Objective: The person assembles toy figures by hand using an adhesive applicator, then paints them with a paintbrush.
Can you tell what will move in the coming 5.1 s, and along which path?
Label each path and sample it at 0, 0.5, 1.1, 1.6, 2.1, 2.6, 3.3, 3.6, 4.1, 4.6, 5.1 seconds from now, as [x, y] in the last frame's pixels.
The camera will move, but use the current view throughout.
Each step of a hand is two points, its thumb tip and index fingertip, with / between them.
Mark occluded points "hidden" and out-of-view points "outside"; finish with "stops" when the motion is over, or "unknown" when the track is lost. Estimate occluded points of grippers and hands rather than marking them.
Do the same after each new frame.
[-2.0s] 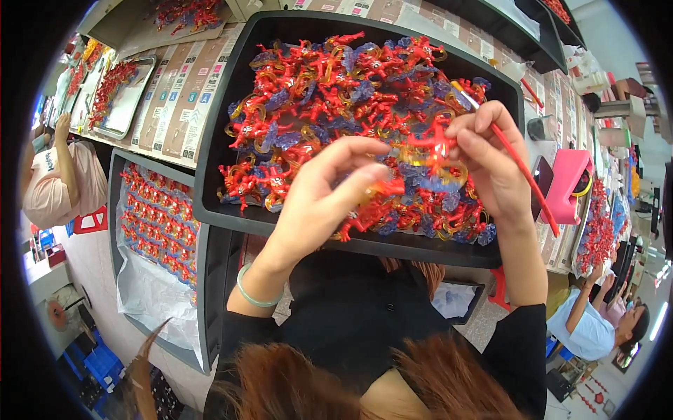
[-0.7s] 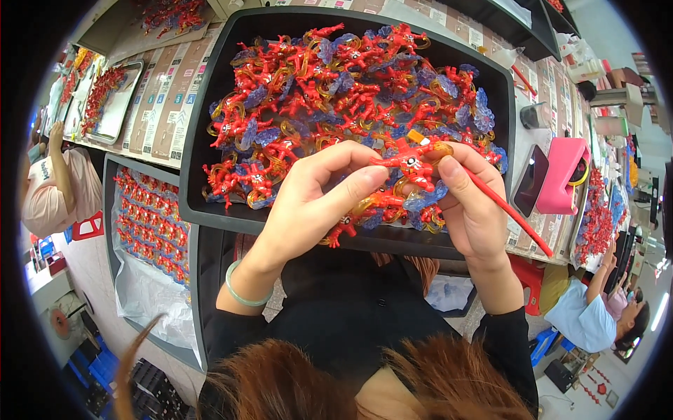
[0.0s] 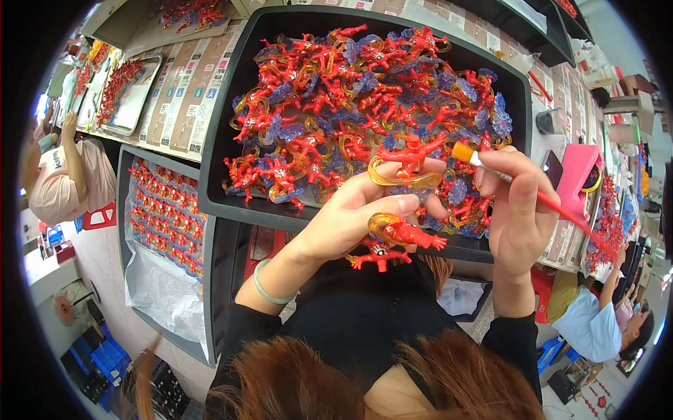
red-handled paintbrush: [534, 193] [503, 185] [503, 130] [523, 123] [492, 106] [485, 108] [492, 112] [484, 115] stops
red toy figure with blue base: [408, 166] [425, 161] [155, 272] [197, 288] [189, 286] [190, 286] [177, 266] stops
red toy figure with blue base: [403, 233] [428, 221] [169, 285] [188, 295] [200, 301] [198, 293] [195, 283] stops
red toy figure with blue base: [379, 256] [374, 256] [165, 313] [181, 311] [194, 319] [186, 307] [180, 284] stops
left hand: [414, 200]/[436, 164] [409, 186]/[422, 154] [155, 284]/[164, 275] [183, 288]/[189, 292] [193, 299]/[201, 301] [186, 286]/[190, 282] [177, 287]/[177, 285] [197, 288]/[193, 289] [191, 286]/[189, 281] [174, 275]/[168, 270] [198, 289]/[194, 286]
right hand: [501, 177]/[478, 155] [441, 167]/[437, 145] [454, 83]/[421, 69] [469, 79]/[443, 77] [443, 82]/[421, 77] [442, 86]/[423, 79] [454, 90]/[437, 84] [441, 92]/[424, 87] unknown

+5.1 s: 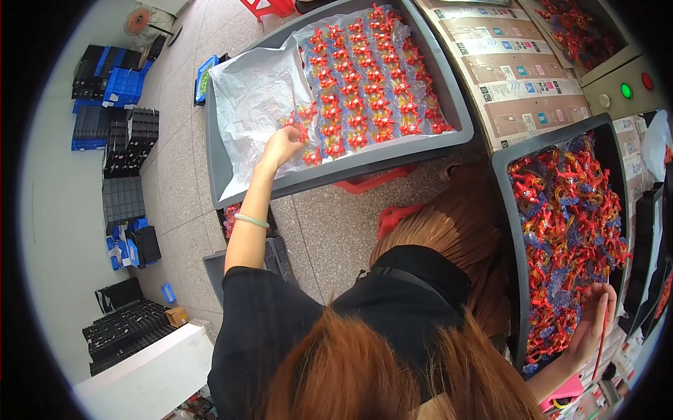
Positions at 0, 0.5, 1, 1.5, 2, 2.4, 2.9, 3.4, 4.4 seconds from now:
red-handled paintbrush: [604, 325] [601, 330] [602, 328] [602, 330] [602, 331] [601, 331] [561, 266] [554, 253] [586, 341]
red toy figure with blue base: [290, 123] [290, 123] [290, 123] [291, 123] [298, 103] [300, 107] hidden hidden hidden
red toy figure with blue base: hidden hidden hidden hidden hidden hidden hidden [547, 242] [585, 292]
left hand: [299, 144]/[297, 138] [309, 143]/[306, 133] [300, 113]/[296, 104] [287, 119]/[285, 110] [289, 106]/[290, 103] [298, 102]/[292, 95] [518, 160]/[524, 155] [569, 228]/[577, 226] [586, 292]/[582, 288]
right hand: [606, 298]/[605, 285] [604, 301]/[603, 288] [605, 302]/[605, 289] [606, 304]/[605, 291] [606, 305]/[606, 292] [606, 302]/[601, 288] [561, 243]/[571, 247] [563, 235]/[572, 237] [588, 309]/[588, 301]

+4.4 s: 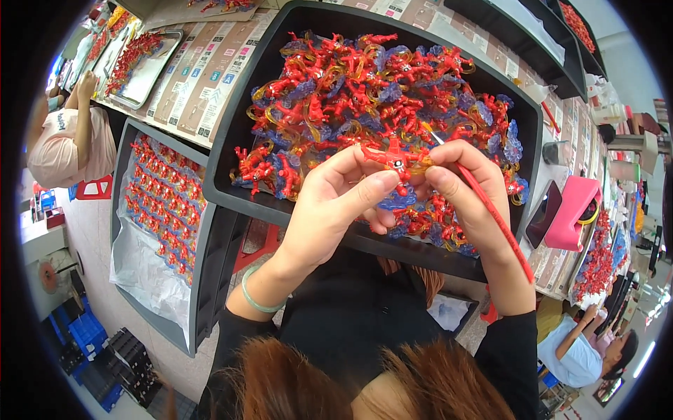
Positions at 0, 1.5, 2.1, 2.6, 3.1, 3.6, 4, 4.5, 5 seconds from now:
red-handled paintbrush: [482, 197] [467, 205] [476, 214] [498, 193] [482, 218] [505, 180] [429, 206] [460, 205] [475, 203]
red toy figure with blue base: [397, 166] [333, 216] [381, 233] [362, 230] [394, 242] [353, 212] [317, 210] [366, 217] [347, 219]
red toy figure with blue base: hidden [415, 206] [419, 178] [405, 177] [397, 163] [334, 127] [298, 128] [327, 139] [326, 134]
red toy figure with blue base: hidden hidden hidden hidden hidden hidden [401, 195] [401, 160] [400, 171]
left hand: [386, 172]/[389, 168] [341, 171]/[348, 168] [405, 183]/[402, 164] [379, 167]/[389, 164] [424, 202]/[422, 162] [364, 156]/[384, 144] [331, 155]/[341, 141] [379, 164]/[377, 147] [364, 159]/[373, 146]
right hand: [432, 170]/[425, 162] [417, 191]/[432, 183] [442, 165]/[457, 167] [443, 178]/[462, 153] [440, 205]/[449, 175] [452, 157]/[446, 153] [416, 182]/[421, 174] [424, 169]/[419, 151] [438, 160]/[427, 156]

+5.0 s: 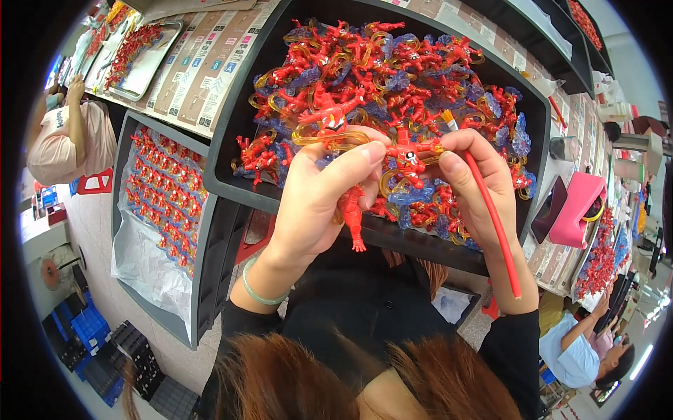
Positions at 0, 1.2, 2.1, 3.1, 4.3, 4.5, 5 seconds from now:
red-handled paintbrush: [485, 197] [547, 183] [521, 179] [538, 163] [521, 154] [515, 151] [522, 148]
red toy figure with blue base: [352, 213] [373, 227] [357, 231] [137, 267] [150, 255] [155, 245] [150, 244]
red toy figure with blue base: [330, 123] [361, 141] [365, 143] [113, 259] [146, 226] [147, 224] [151, 224]
red toy figure with blue base: [408, 163] [416, 145] [413, 155] [125, 238] [157, 233] stops
left hand: [370, 149]/[380, 136] [401, 182]/[400, 167] [388, 189]/[394, 175] [124, 246]/[126, 243] [149, 231]/[141, 229] [150, 227]/[147, 232] [145, 229]/[141, 227]
right hand: [447, 152]/[436, 147] [529, 158]/[500, 150] [487, 137]/[470, 120] [520, 126]/[502, 111] [493, 123]/[481, 113] stops

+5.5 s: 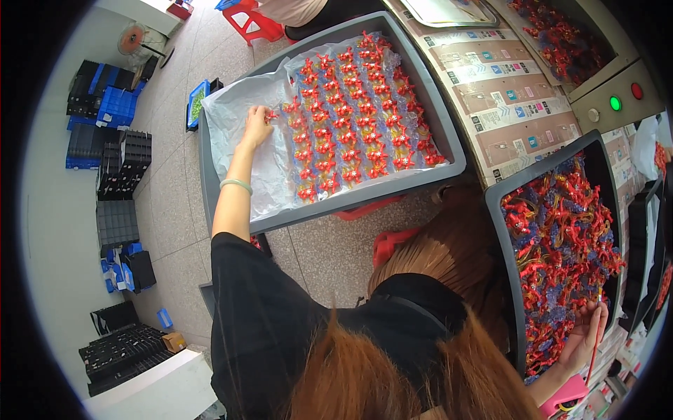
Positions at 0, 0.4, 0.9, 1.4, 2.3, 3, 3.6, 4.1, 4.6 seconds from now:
red-handled paintbrush: [597, 336] [596, 340] [590, 351] [543, 289] [580, 361] [594, 364] [546, 317] [573, 339] [563, 346]
red toy figure with blue base: [270, 115] [276, 91] hidden hidden hidden hidden hidden hidden hidden
red toy figure with blue base: hidden hidden hidden [532, 264] [571, 320] [569, 317] [557, 282] [549, 326] [551, 326]
left hand: [267, 123]/[265, 110] [271, 81]/[275, 84] [286, 86]/[281, 89] [454, 98]/[460, 90] [573, 326]/[582, 298] [559, 332]/[572, 307] [576, 248]/[580, 260] [557, 329]/[579, 311] [568, 319]/[586, 304]
right hand: [600, 313]/[600, 302] [601, 315]/[602, 303] [598, 325]/[599, 312] [542, 275]/[548, 269] [573, 338]/[583, 341] [589, 338]/[580, 336] [551, 308]/[557, 303] [578, 314]/[584, 301] [573, 320]/[580, 315]

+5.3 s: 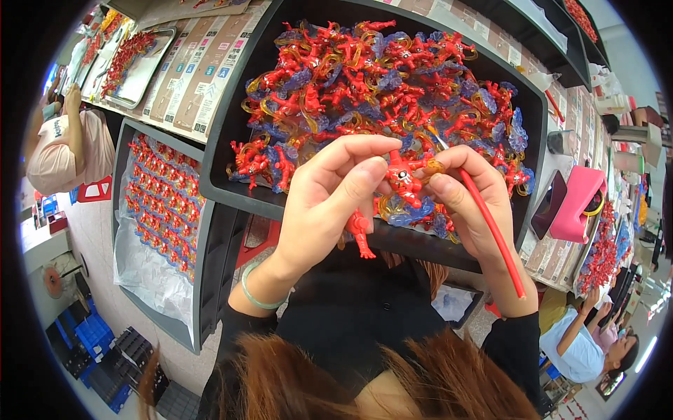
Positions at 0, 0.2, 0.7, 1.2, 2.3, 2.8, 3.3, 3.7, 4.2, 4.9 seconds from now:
red-handled paintbrush: [482, 205] [486, 206] [529, 188] [479, 180] [511, 154] [500, 156] [508, 140] [487, 134] [492, 142] [503, 151]
red toy figure with blue base: [359, 229] [366, 215] [388, 230] [363, 217] [130, 247] [143, 227] [141, 243] [137, 249] [137, 249] [135, 224]
red toy figure with blue base: [405, 182] [409, 172] [402, 153] [405, 161] [117, 232] [135, 221] [128, 225] [128, 225] [128, 225] hidden
left hand: [376, 166]/[391, 144] [379, 163]/[388, 136] [417, 196]/[414, 158] [399, 200]/[394, 162] [122, 229]/[127, 232] [136, 218]/[139, 227] [140, 250]/[137, 248] [189, 269]/[186, 266] [170, 253]/[164, 251] [143, 231]/[140, 224]
right hand: [439, 175]/[432, 167] [441, 180]/[438, 167] [509, 171]/[479, 144] [436, 174]/[437, 120] [476, 106]/[457, 86] [467, 116]/[452, 99] [473, 103]/[456, 90] [441, 97]/[424, 85] [453, 105]/[439, 97] [464, 114]/[451, 104]

